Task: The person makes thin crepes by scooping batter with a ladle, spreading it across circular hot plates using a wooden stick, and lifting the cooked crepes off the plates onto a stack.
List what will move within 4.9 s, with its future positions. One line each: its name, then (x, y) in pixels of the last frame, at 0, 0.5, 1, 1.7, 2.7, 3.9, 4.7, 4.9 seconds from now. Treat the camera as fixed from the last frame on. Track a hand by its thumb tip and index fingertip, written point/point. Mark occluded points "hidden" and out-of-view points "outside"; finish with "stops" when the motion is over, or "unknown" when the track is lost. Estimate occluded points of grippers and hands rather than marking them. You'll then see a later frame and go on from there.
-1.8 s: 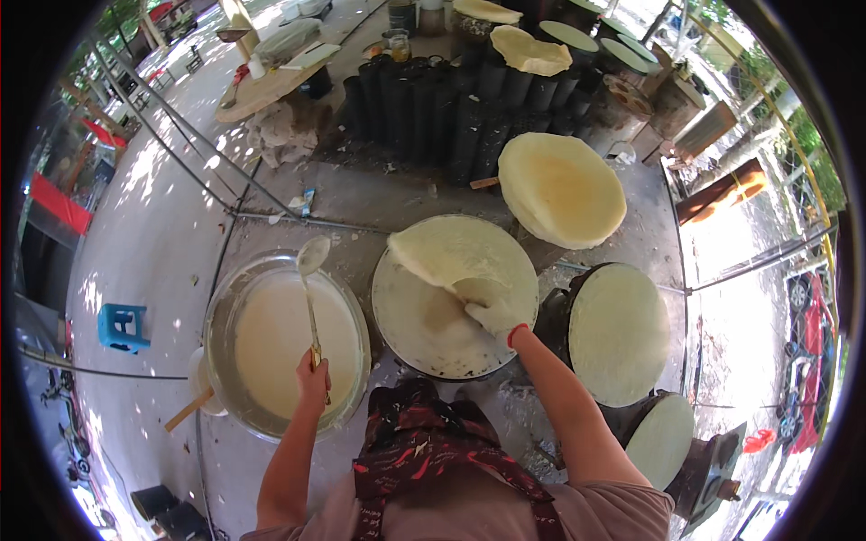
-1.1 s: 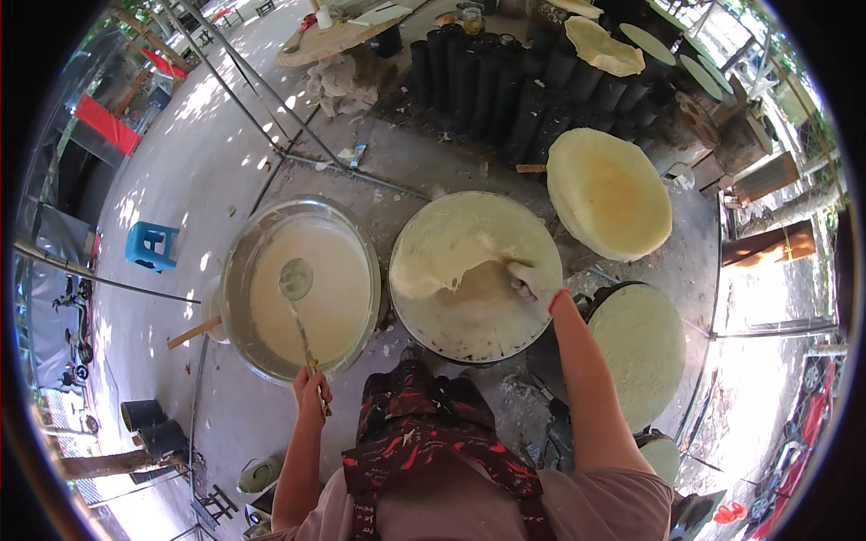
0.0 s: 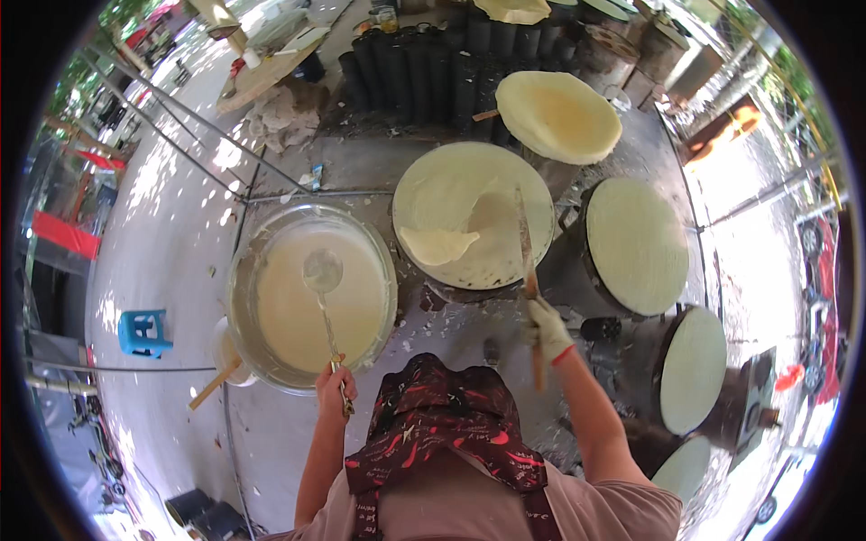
long-handled metal ladle: (329, 329) (278, 364) (297, 354) (413, 343) (423, 319) (453, 290) (438, 344) (511, 388)
flat wooden spreading stick: (529, 281) (413, 310) (461, 320) (533, 296) (537, 275) (546, 290) (580, 361) (588, 436)
left hand: (344, 371)/(344, 356) (289, 398)/(292, 387) (305, 398)/(310, 384) (420, 395)/(423, 385) (422, 368)/(424, 360) (470, 328)/(463, 331) (431, 382)/(427, 380) (480, 417)/(479, 416)
right hand: (517, 306)/(510, 302) (409, 319)/(415, 314) (456, 327)/(453, 328) (539, 311)/(538, 308) (540, 277)/(538, 269) (545, 310)/(536, 305) (566, 376)/(566, 365) (576, 449)/(580, 438)

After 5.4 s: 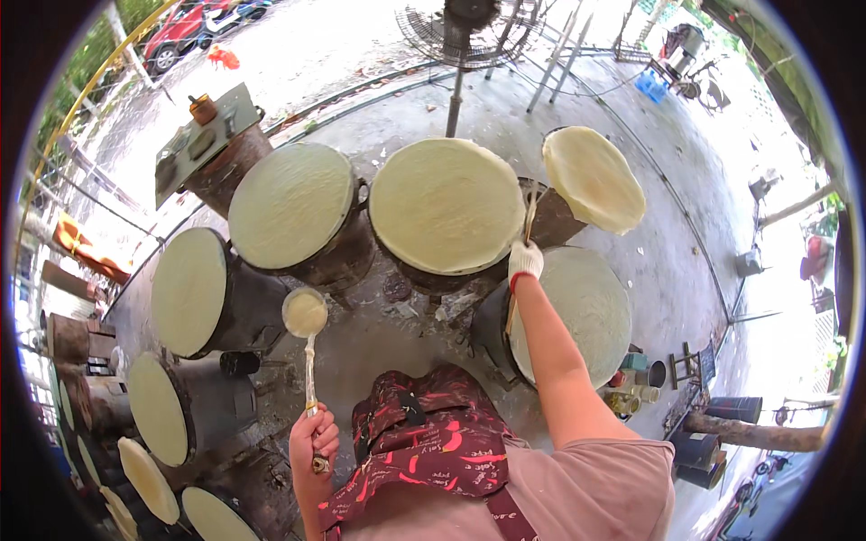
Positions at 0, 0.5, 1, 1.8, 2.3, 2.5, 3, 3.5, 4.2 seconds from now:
long-handled metal ladle: (310, 372) (332, 338) (319, 347) (400, 341) (395, 351) (393, 355) (379, 363) (368, 364) (367, 352)
flat wooden spreading stick: (524, 248) (529, 233) (515, 201) (622, 369) (610, 370) (625, 338) (646, 325) (650, 337) (691, 225)
thin round pale-yellow crepe: (447, 206) (447, 206) (444, 194) (565, 323) (564, 316) (561, 311) (573, 288) (573, 302) (597, 253)
left hand: (318, 413)/(319, 408) (337, 379)/(338, 375) (325, 380)/(326, 378) (380, 368)/(386, 367) unknown
right hand: (514, 238)/(515, 243) (529, 213)/(529, 220) (506, 195)/(505, 198) (615, 364)/(610, 367) (607, 361)/(607, 361) (613, 346)/(613, 345) (644, 309)/(639, 313) (638, 327)/(636, 326) (678, 228)/(675, 230)

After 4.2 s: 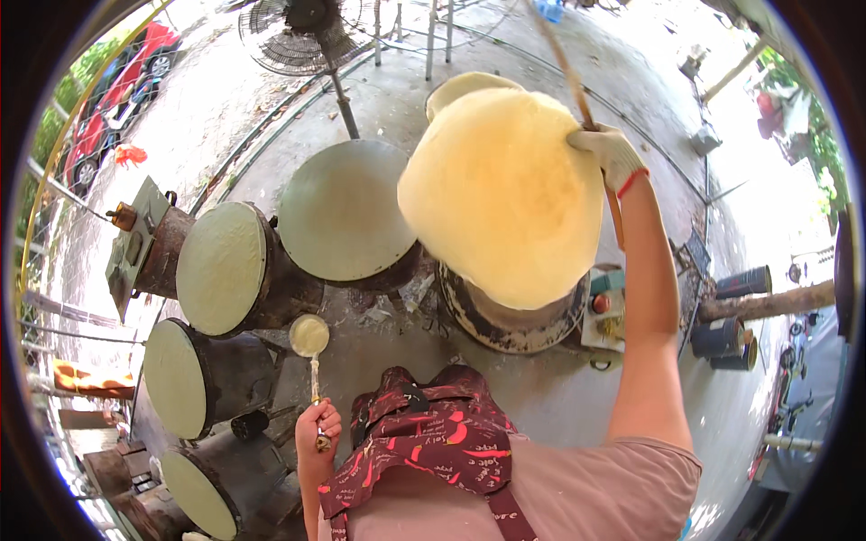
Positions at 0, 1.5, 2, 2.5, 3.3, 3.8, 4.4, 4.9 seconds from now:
long-handled metal ladle: (314, 379) (351, 399) (341, 467) (359, 446) (400, 434) outside outside outside
flat wooden spreading stick: (589, 124) (583, 328) (553, 338) (573, 340) (478, 355) (360, 502) outside outside
thin round pale-yellow crepe: (503, 196) (488, 119) stops
left hand: (323, 402)/(325, 402) (358, 427)/(362, 424) (349, 491)/(352, 487) (363, 472)/(368, 470) (419, 466)/(424, 464) outside outside outside
right hand: (574, 135)/(572, 138) (570, 332)/(574, 326) (560, 324)/(549, 322) (562, 351)/(566, 339) (508, 381)/(495, 360) (384, 499)/(374, 496) outside outside

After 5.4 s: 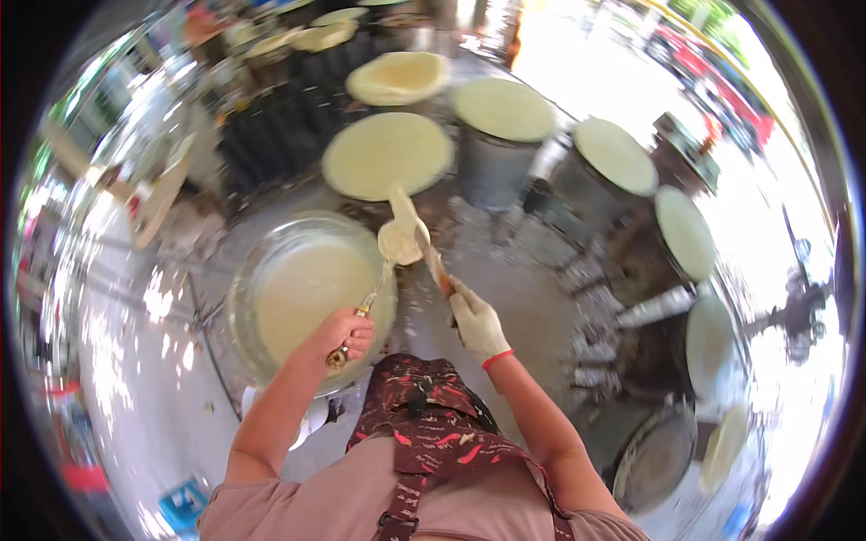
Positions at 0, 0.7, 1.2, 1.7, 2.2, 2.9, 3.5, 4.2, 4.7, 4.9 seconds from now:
long-handled metal ladle: (375, 289) (679, 472) (662, 474) (682, 445) (687, 430) (693, 392) (645, 412) (624, 434) (659, 400) (671, 356)
flat wooden spreading stick: (440, 273) (624, 507) (615, 506) (645, 484) (640, 488) (664, 467) (635, 497) (634, 487) (604, 472) (621, 434)
left hand: (372, 319)/(363, 322) (652, 480)/(653, 475) (648, 459)/(653, 456) (670, 423)/(675, 425) (678, 391)/(689, 405) (665, 395)/(667, 392) (619, 415)/(622, 408) (595, 431)/(599, 425) (627, 397)/(629, 393) (637, 360)/(636, 361)
right hand: (458, 303)/(454, 285) (607, 516)/(613, 512) (601, 503)/(601, 508) (638, 484)/(635, 483) (637, 487)/(637, 488) (652, 487)/(650, 482) (640, 502)/(635, 497) (635, 499)/(632, 492) (610, 472)/(607, 469) (622, 431)/(619, 428)

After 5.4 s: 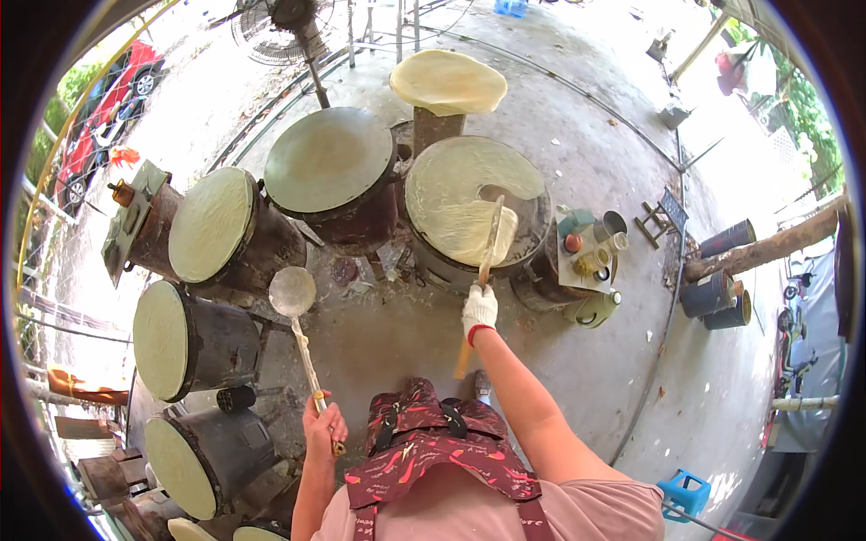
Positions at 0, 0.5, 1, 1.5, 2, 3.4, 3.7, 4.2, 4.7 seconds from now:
long-handled metal ladle: (306, 354) (387, 337) (485, 308) (469, 293) (454, 301) (493, 240) (503, 232) (350, 142) (336, 144)
flat wooden spreading stick: (482, 281) (479, 295) (543, 250) (549, 211) (529, 237) (523, 267) (531, 251) (471, 193) (380, 169)
left hand: (331, 403)/(329, 394) (407, 391)/(412, 382) (500, 363)/(501, 354) (483, 346)/(484, 340) (463, 345)/(463, 339) (511, 266)/(508, 273) (511, 271)/(508, 279) (364, 182)/(362, 186) (324, 174)/(322, 171)
right hand: (473, 286)/(470, 287) (494, 313)/(490, 313) (550, 268)/(547, 267) (553, 227)/(550, 218) (534, 247)/(530, 239) (537, 275)/(528, 266) (543, 260)/(540, 248) (479, 213)/(477, 203) (379, 192)/(388, 183)

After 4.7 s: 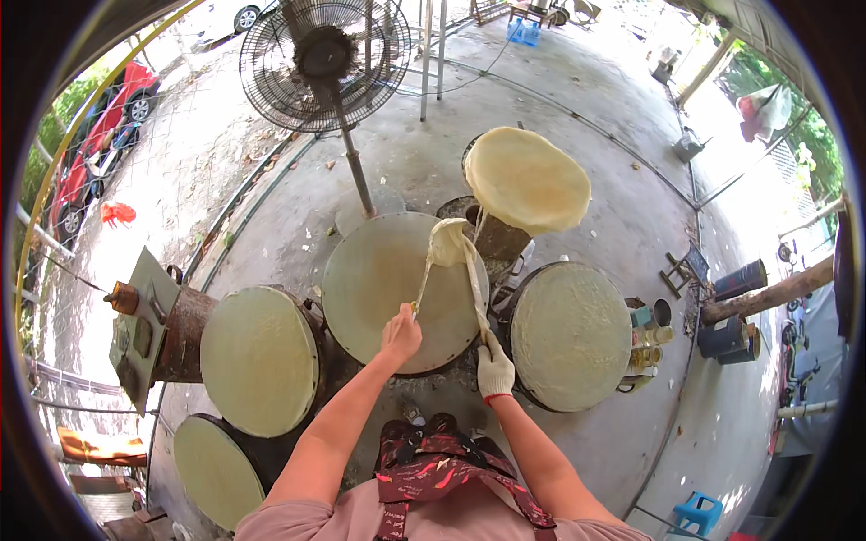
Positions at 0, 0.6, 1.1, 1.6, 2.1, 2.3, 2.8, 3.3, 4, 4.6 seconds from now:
long-handled metal ladle: (425, 280) (370, 262) (345, 282) (328, 326) (302, 355) (300, 362) (300, 418) (320, 436) (276, 485) (294, 491)
flat wooden spreading stick: (480, 314) (443, 294) (445, 300) (411, 297) (447, 278) (412, 298) (430, 318) (475, 289) (397, 394) (409, 404)
left hand: (415, 321)/(410, 315) (356, 308)/(352, 288) (314, 329)/(323, 303) (303, 382)/(308, 356) (333, 407)/(328, 393) (338, 413)/(340, 405) (345, 451)/(339, 442) (360, 471)/(354, 462) (302, 526)/(299, 517) (315, 532)/(315, 521)
right hand: (484, 346)/(489, 330) (446, 309)/(446, 304) (445, 302)/(444, 293) (431, 302)/(426, 296) (446, 284)/(439, 282) (436, 296)/(432, 297) (443, 305)/(439, 308) (467, 296)/(460, 296) (384, 402)/(385, 394) (413, 407)/(413, 401)

